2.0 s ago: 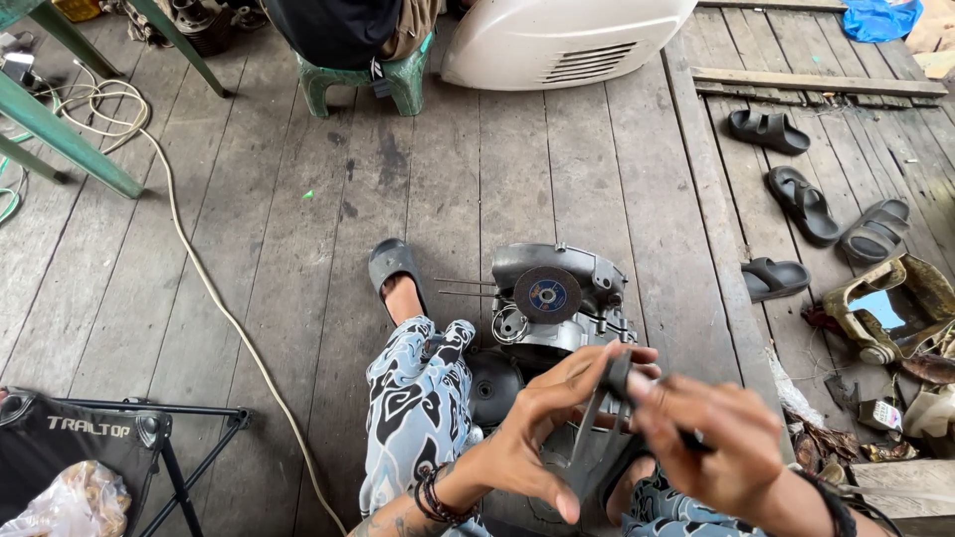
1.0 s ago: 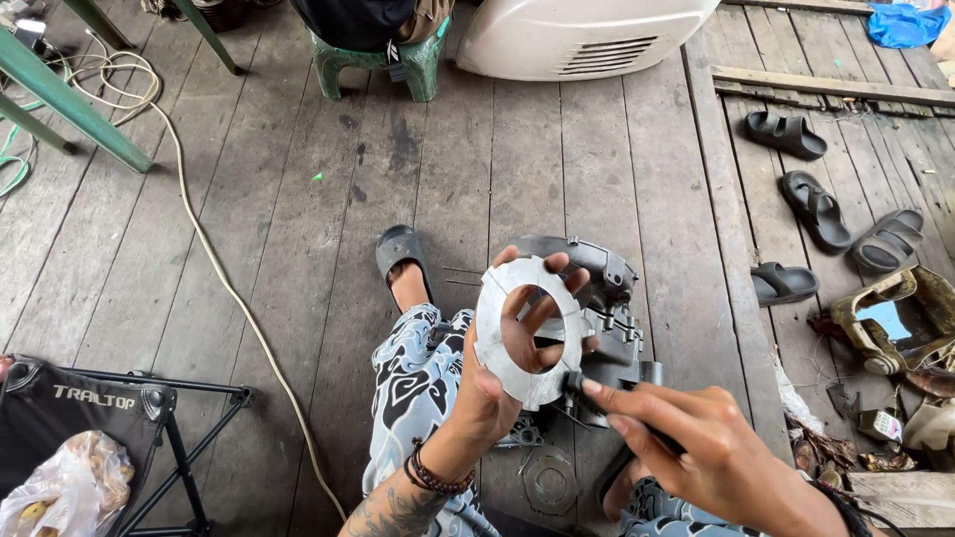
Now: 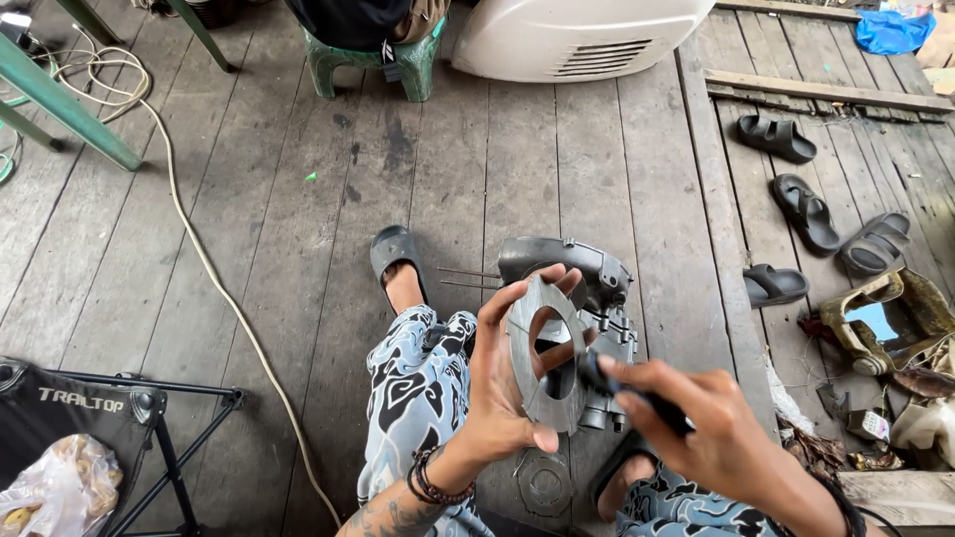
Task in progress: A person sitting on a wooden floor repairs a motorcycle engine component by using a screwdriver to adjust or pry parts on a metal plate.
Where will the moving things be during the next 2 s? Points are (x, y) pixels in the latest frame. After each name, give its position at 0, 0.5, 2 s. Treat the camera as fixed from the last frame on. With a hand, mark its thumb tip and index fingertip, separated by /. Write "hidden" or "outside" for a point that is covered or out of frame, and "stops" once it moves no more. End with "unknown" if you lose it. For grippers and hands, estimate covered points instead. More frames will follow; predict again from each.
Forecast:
ring-shaped metal clutch plate: (548, 355) (584, 369) (582, 363)
small tool with dark blue handle: (634, 395) (631, 451) (625, 426)
left hand: (561, 453)/(530, 288) (588, 469)/(577, 298) (567, 435)/(585, 283)
right hand: (622, 403)/(608, 371) (619, 461)/(605, 431) (610, 439)/(599, 406)

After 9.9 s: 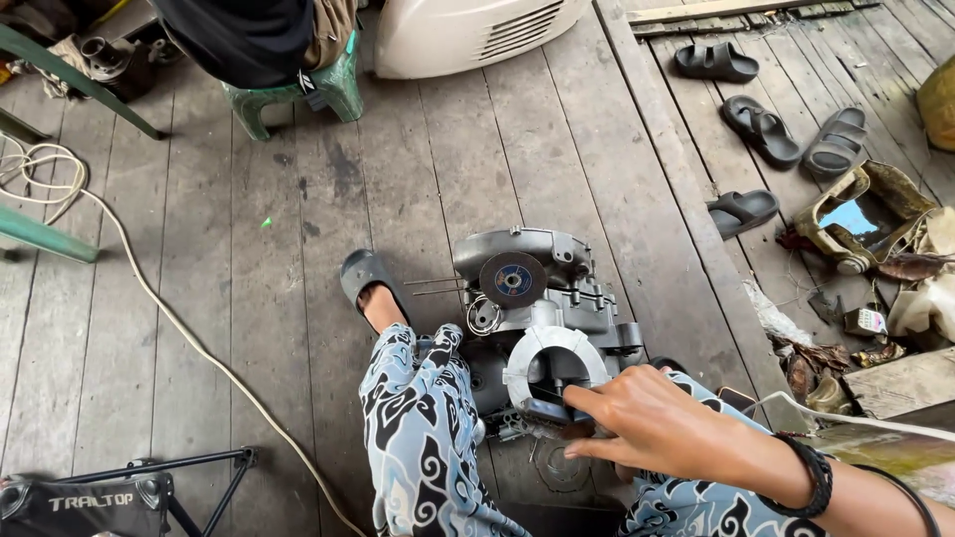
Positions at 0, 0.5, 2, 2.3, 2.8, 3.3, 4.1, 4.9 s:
ring-shaped metal clutch plate: (557, 377) (563, 359) (510, 408) (511, 422) (485, 414) (516, 415) (510, 414) (521, 427)
small tool with dark blue handle: (558, 413) (563, 392) (595, 366) (623, 357) (586, 398) (576, 360) (568, 381) (575, 366)
left hand: (397, 514)/(417, 490) (427, 366)/(445, 343) (540, 440)/(526, 322) (524, 437)/(530, 329) (514, 466)/(511, 330) (554, 469)/(535, 334) (545, 471)/(524, 328) (554, 477)/(537, 338)
right hand: (568, 453)/(601, 417) (568, 435)/(596, 399) (604, 381)/(598, 372) (626, 372)/(616, 371) (593, 408)/(580, 379) (575, 382)/(561, 378) (568, 394)/(565, 400) (573, 380)/(557, 385)

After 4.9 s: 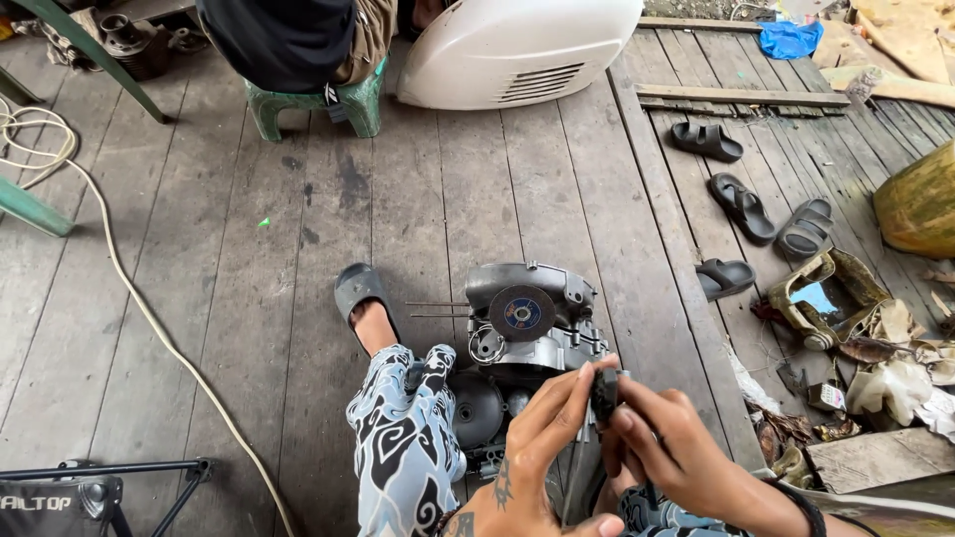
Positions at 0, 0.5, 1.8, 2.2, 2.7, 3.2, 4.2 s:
small tool with dark blue handle: (610, 400) (591, 449) (610, 419) (594, 503) (608, 420) (596, 514) (620, 459)
left hand: (620, 511)/(600, 365) (609, 505)/(589, 355) (628, 521)/(608, 366) (625, 509)/(616, 372) (616, 531)/(605, 369) (613, 536)/(609, 374) (580, 490)/(603, 371)
right hand: (610, 414)/(587, 418) (601, 465)/(599, 451) (612, 445)/(594, 422) (600, 497)/(594, 475) (610, 455)/(602, 440) (603, 512)/(591, 483) (619, 472)/(625, 462)

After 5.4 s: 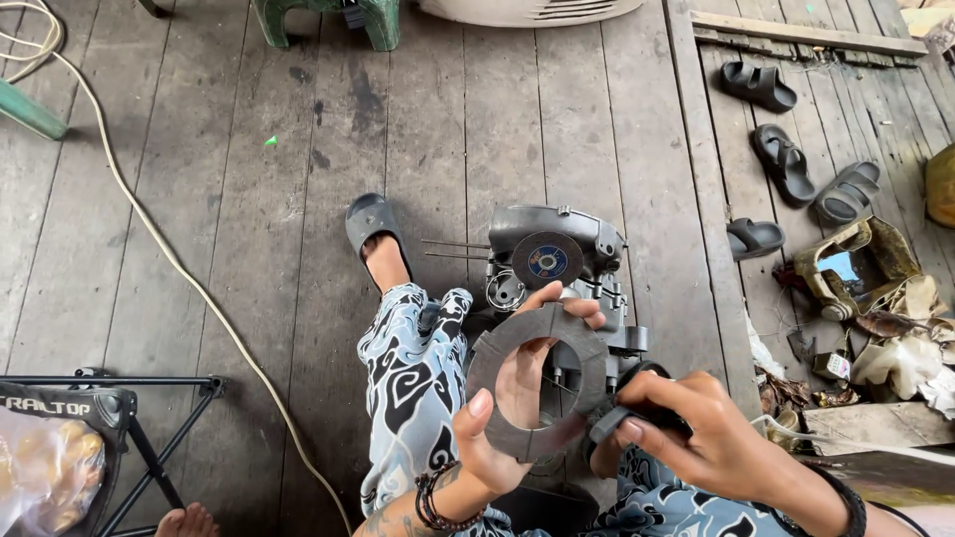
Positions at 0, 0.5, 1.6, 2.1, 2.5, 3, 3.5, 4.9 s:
ring-shaped metal clutch plate: (539, 382) (550, 388) (561, 391) (560, 391) (560, 393) (559, 390) (561, 391) (581, 413)
small tool with dark blue handle: (634, 419) (648, 386) (637, 405) (628, 402) (618, 396) (606, 417) (643, 357) (641, 379)
left hand: (491, 398)/(556, 285) (512, 419)/(564, 295) (526, 425)/(580, 302) (523, 423)/(580, 305) (528, 428)/(585, 309) (525, 415)/(589, 306) (521, 409)/(575, 293) (563, 462)/(615, 336)
right hand: (621, 424)/(624, 425) (624, 410)/(624, 404) (621, 411)/(622, 400) (619, 414)/(618, 410) (618, 415)/(623, 439) (617, 421)/(633, 444) (653, 371)/(628, 376) (645, 399)/(652, 433)

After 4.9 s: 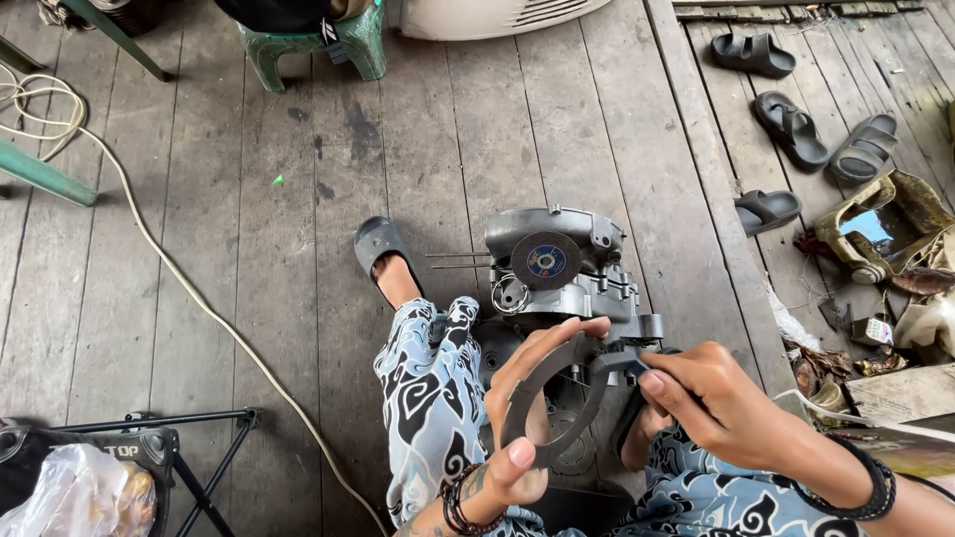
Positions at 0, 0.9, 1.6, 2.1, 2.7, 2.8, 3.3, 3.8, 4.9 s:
ring-shaped metal clutch plate: (555, 398) (559, 392) (585, 388) (592, 397) (589, 395) (591, 397) (593, 395) (592, 395) (579, 400)
small tool with dark blue handle: (633, 364) (614, 368) (619, 377) (623, 390) (626, 374) (629, 375) (638, 357) (627, 387) (650, 370)
left hand: (536, 445)/(586, 322) (543, 436)/(582, 318) (578, 438)/(612, 311) (567, 457)/(624, 324) (569, 459)/(616, 326) (574, 467)/(617, 327) (582, 469)/(621, 330) (577, 460)/(619, 329) (539, 451)/(619, 337)
right hand: (637, 383)/(651, 416) (633, 365)/(654, 420) (638, 376)/(662, 427) (636, 389)/(660, 436) (634, 386)/(652, 430) (639, 385)/(658, 432) (647, 379)/(663, 422) (640, 389)/(652, 437) (658, 379)/(668, 428)

